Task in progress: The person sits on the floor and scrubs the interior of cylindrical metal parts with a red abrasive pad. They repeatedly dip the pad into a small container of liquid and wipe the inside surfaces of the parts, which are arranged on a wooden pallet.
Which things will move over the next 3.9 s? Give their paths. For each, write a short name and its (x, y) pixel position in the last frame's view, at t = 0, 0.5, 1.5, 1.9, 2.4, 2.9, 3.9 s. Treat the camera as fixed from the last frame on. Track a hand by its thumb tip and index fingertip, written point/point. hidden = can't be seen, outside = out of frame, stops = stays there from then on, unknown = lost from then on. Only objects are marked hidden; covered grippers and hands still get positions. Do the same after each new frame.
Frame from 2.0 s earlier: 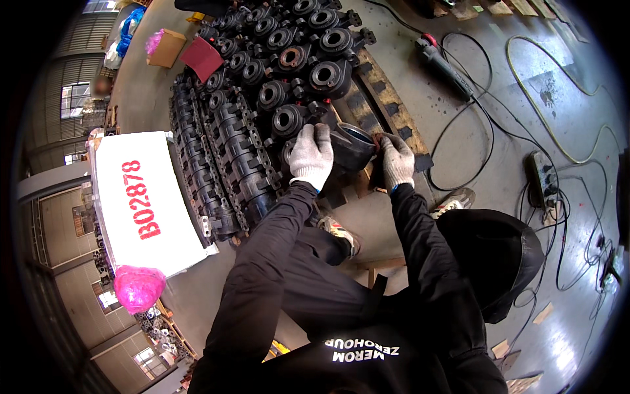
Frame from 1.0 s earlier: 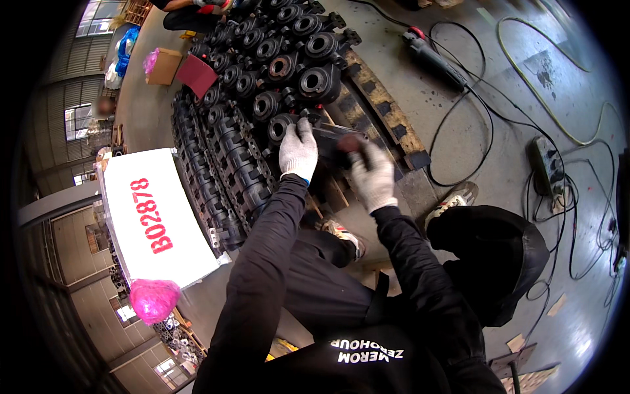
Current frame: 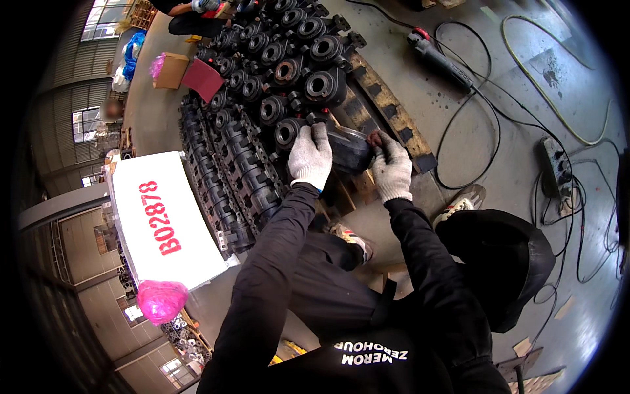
dark red abrasive pad: (375, 141) (383, 152) (382, 160) (389, 170) (369, 142) stops
left hand: (319, 124)/(313, 134) (309, 129)/(306, 136) (319, 139)/(315, 144) (324, 146)/(320, 152) (337, 149)/(329, 155) (339, 147)/(330, 153) (344, 146)/(332, 153)
right hand: (375, 148)/(375, 134) (387, 139)/(388, 131) (385, 142)/(383, 138) (391, 150)/(389, 147) (369, 140)/(365, 128) (365, 136)/(364, 129) (371, 136)/(368, 128)

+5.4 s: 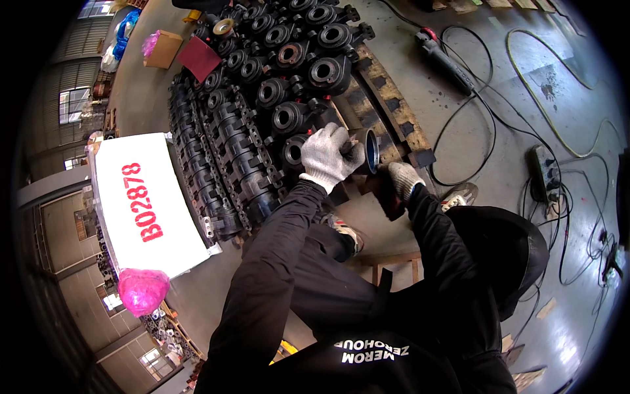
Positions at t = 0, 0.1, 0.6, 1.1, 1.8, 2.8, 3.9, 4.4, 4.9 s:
dark red abrasive pad: (387, 193) (383, 198) (384, 188) (381, 200) (409, 134) (368, 139) (367, 133) (368, 132) (448, 89)
left hand: (357, 144)/(345, 146) (357, 145)/(345, 146) (358, 152)/(347, 151) (370, 159)/(360, 151) (355, 154)/(343, 153) (337, 129)/(331, 131) (337, 128)/(330, 132) (341, 124)/(330, 129) (368, 123)/(348, 126)
right hand: (380, 178)/(377, 171) (382, 182)/(375, 172) (380, 163)/(379, 166) (380, 186)/(376, 180) (402, 130)/(402, 126) (374, 133)/(369, 121) (369, 129)/(364, 118) (375, 127)/(369, 117) (446, 56)/(450, 55)

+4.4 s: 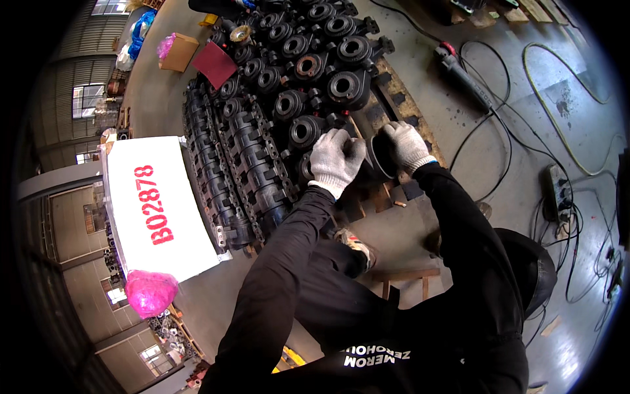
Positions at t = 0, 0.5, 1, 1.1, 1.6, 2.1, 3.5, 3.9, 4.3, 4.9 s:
black cylindrical metal housing: (371, 160) (381, 163) (390, 178) (392, 171) (396, 147) (385, 147) (398, 142) (393, 148) stops
dark red abrasive pad: (385, 148) (469, 110) (519, 130) (522, 126) (532, 128) (532, 132) (432, 179) (401, 184) (405, 182) (394, 185)
left hand: (360, 140)/(348, 145) (387, 141)/(366, 142) (395, 148)/(377, 142) (399, 143)/(378, 132) (372, 151)/(354, 144) (414, 179)/(367, 176) (382, 119)/(370, 125) (380, 134)/(369, 139) (384, 135)/(371, 135) (378, 143)/(369, 147)
right hand: (392, 143)/(386, 132) (468, 76)/(472, 74) (537, 95)/(535, 86) (535, 89)/(535, 80) (551, 88)/(547, 75) (552, 94)/(548, 82) (446, 150)/(444, 152) (413, 154)/(411, 156) (410, 153)/(407, 155) (410, 159)/(409, 162)

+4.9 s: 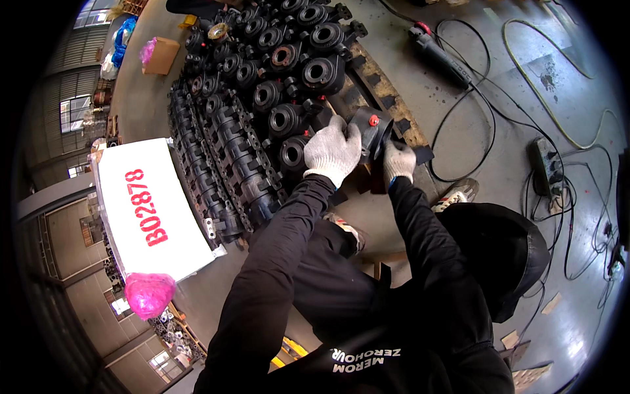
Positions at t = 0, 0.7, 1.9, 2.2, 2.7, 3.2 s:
dark red abrasive pad: (375, 167) (372, 183) (382, 152) (383, 173) (369, 185) (380, 168)
left hand: (351, 126)/(343, 131) (347, 126)/(340, 132) (345, 130)/(338, 135) (343, 130)/(339, 135) (339, 130)/(334, 135) (344, 128)/(338, 132)
right hand: (389, 140)/(388, 143) (370, 161)/(365, 158) (386, 137)/(391, 140) (387, 141)/(380, 145) (372, 151)/(361, 153) (388, 136)/(385, 135)

